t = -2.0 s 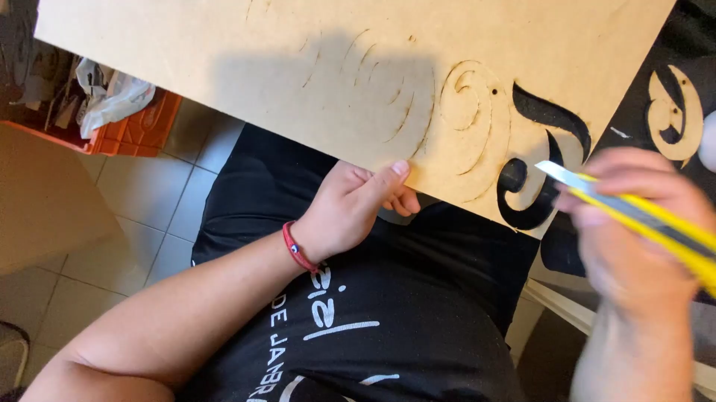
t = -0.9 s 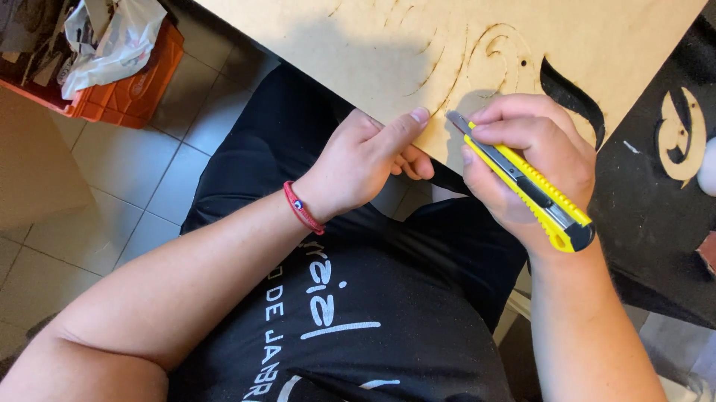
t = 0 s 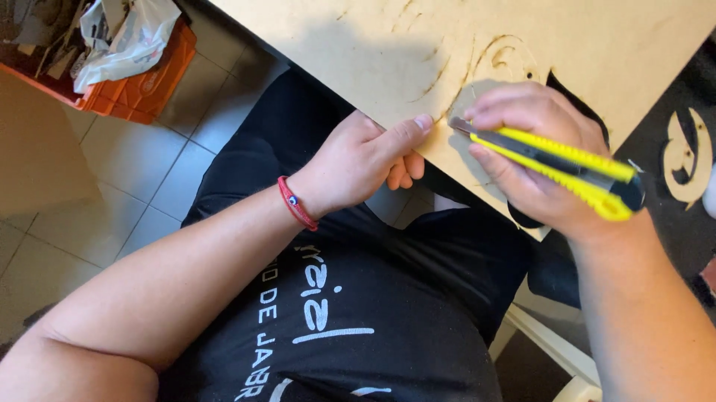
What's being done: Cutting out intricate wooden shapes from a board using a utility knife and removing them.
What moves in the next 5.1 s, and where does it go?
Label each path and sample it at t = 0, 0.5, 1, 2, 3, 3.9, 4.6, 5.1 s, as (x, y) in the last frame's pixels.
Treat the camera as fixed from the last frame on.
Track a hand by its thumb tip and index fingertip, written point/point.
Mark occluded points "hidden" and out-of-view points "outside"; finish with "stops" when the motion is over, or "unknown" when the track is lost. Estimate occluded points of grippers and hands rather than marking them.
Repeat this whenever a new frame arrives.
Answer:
yellow utility knife: (553, 165) (555, 184) (673, 181) (574, 213) (567, 216) (570, 221) (574, 218) (577, 218)
laser-cut wooden board: (470, 61) (475, 65) (469, 74) (467, 82) (457, 86) stops
left hand: (429, 119)/(405, 188) (431, 120)/(417, 181) (432, 125)/(420, 182) (435, 146)/(437, 184) (435, 145)/(427, 188) (437, 144)/(418, 189) stops
right hand: (463, 144)/(473, 121) (469, 157)/(483, 135) (620, 139)/(653, 117) (499, 197)/(498, 184) (493, 192)/(494, 184) (493, 192)/(497, 189) (499, 197)/(502, 193) (495, 201)/(506, 197)

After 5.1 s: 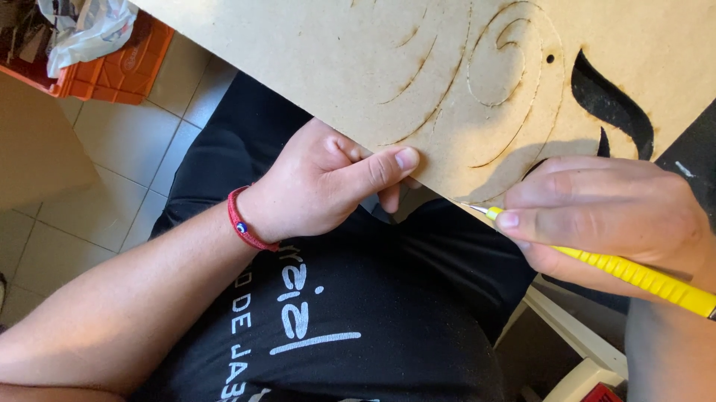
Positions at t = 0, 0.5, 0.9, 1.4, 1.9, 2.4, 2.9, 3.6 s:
yellow utility knife: (606, 264) (612, 264) (619, 268) (619, 321) (619, 256) (546, 308) (524, 290) (620, 239)
laser-cut wooden board: (447, 73) (449, 71) (442, 63) (427, 67) (418, 72) (416, 69) (398, 71) (405, 46)
left hand: (413, 160)/(393, 211) (411, 162)/(390, 211) (413, 162)/(395, 212) (411, 166)/(381, 215) (408, 172)/(386, 215) (419, 165)/(398, 220) (411, 161)/(410, 211) (437, 160)/(410, 206)
right hand: (497, 226)/(511, 225) (499, 235)/(514, 229) (519, 240)/(515, 234) (527, 277)/(512, 257) (578, 307)/(552, 276) (483, 245)/(482, 231) (482, 241)/(481, 225) (579, 223)/(561, 189)

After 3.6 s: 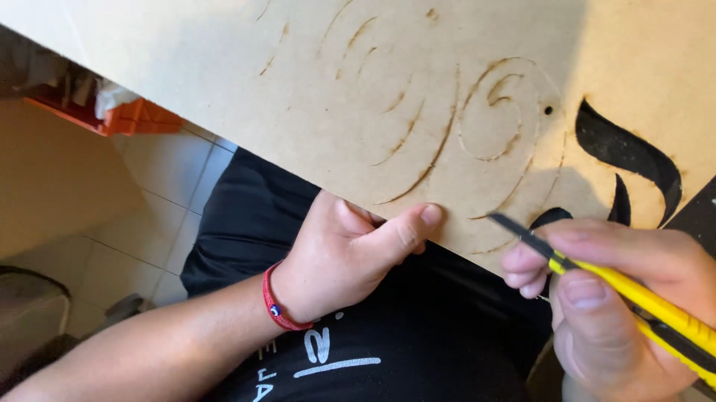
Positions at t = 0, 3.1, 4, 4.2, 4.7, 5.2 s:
yellow utility knife: (632, 299) (513, 186) (560, 318) (582, 302) (554, 312) (536, 309)
laser-cut wooden board: (397, 100) (400, 62) (380, 86) (381, 86) (373, 93) (373, 92)
left hand: (434, 211)/(412, 253) (438, 205)/(426, 269) (431, 204)/(410, 268) (415, 191)/(402, 245) (415, 187)/(358, 229) (416, 185)/(354, 233)
right hand: (583, 283)/(571, 235) (487, 149)/(508, 117) (517, 252)/(511, 208) (499, 235)/(497, 195) (477, 239)/(486, 201) (470, 229)/(479, 201)

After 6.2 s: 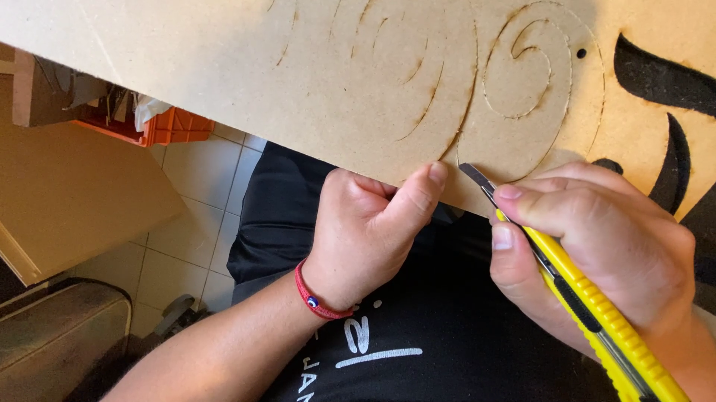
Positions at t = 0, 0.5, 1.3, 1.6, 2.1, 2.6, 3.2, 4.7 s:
yellow utility knife: (575, 296) (590, 288) (651, 206) (651, 225) (625, 284) (693, 287) (644, 306) (634, 307)
laser-cut wooden board: (380, 84) (385, 86) (384, 79) (389, 79) (401, 83) (402, 77) (393, 99) (392, 107)
left hand: (438, 167)/(399, 218) (435, 168)/(389, 221) (435, 174)/(409, 235) (439, 185)/(421, 240) (446, 182)/(428, 246) (430, 181)/(428, 236) (451, 184)/(420, 257) (440, 188)/(413, 254)
right hand: (505, 204)/(503, 200) (507, 207)/(505, 196) (596, 212)/(588, 162) (568, 213)/(586, 168) (521, 228)/(524, 197) (626, 272)/(638, 227) (536, 253)/(527, 236) (528, 261)/(515, 238)

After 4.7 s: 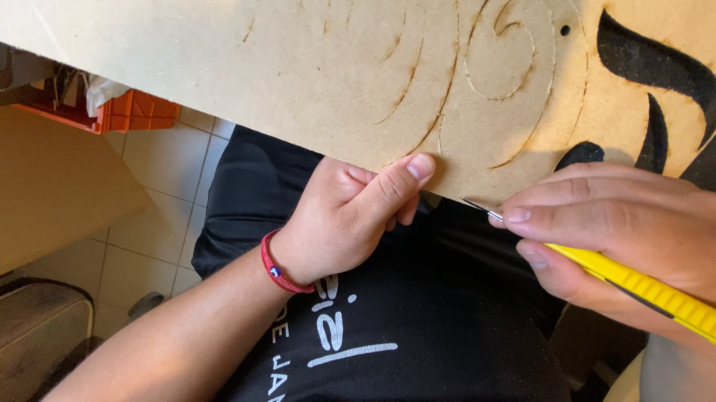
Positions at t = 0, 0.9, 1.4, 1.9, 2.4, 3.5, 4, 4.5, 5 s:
yellow utility knife: (621, 277) (625, 289) (627, 302) (642, 327) (692, 259) (591, 211) (705, 232) outside outside
laser-cut wooden board: (375, 78) (377, 71) (369, 71) (366, 71) (372, 65) (358, 37) (394, 39) outside hidden
left hand: (426, 165)/(400, 235) (425, 163)/(392, 235) (426, 164)/(391, 233) (426, 166)/(391, 234) (443, 197)/(393, 236) (456, 181)/(428, 236) (425, 167)/(405, 235) (415, 242)/(385, 238) (520, 267)/(593, 210)
right hand: (516, 237)/(504, 214) (521, 255)/(508, 220) (514, 255)/(505, 227) (517, 266)/(516, 240) (649, 256)/(653, 219) (505, 152)/(538, 121) (601, 167)/(559, 102) (688, 280)/(692, 268) outside

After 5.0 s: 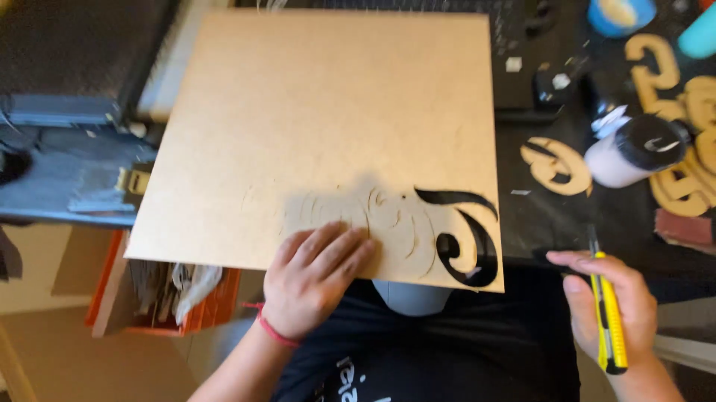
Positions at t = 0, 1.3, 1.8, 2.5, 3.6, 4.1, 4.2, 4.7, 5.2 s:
yellow utility knife: (605, 307) (622, 387) (609, 391) (543, 352) (539, 365) (538, 361) (537, 357) (544, 346) (492, 360)
laser-cut wooden board: (333, 145) (74, 94) (269, 378) (253, 356) (271, 358) (280, 350) (288, 346) (254, 368) (238, 375)
left hand: (358, 255)/(373, 240) outside (231, 366)/(207, 349) (336, 318)/(291, 339) (347, 389)/(368, 381) (332, 302)/(332, 315) (337, 287)/(339, 299) (319, 261)/(322, 266) (326, 259)/(333, 284)
right hand: (570, 282)/(583, 267) (595, 358)/(582, 331) (576, 367)/(558, 331) (512, 323)/(493, 269) (505, 326)/(479, 271) (501, 322)/(487, 305) (499, 318)/(487, 307) (521, 308)/(529, 291) (400, 332)/(441, 306)

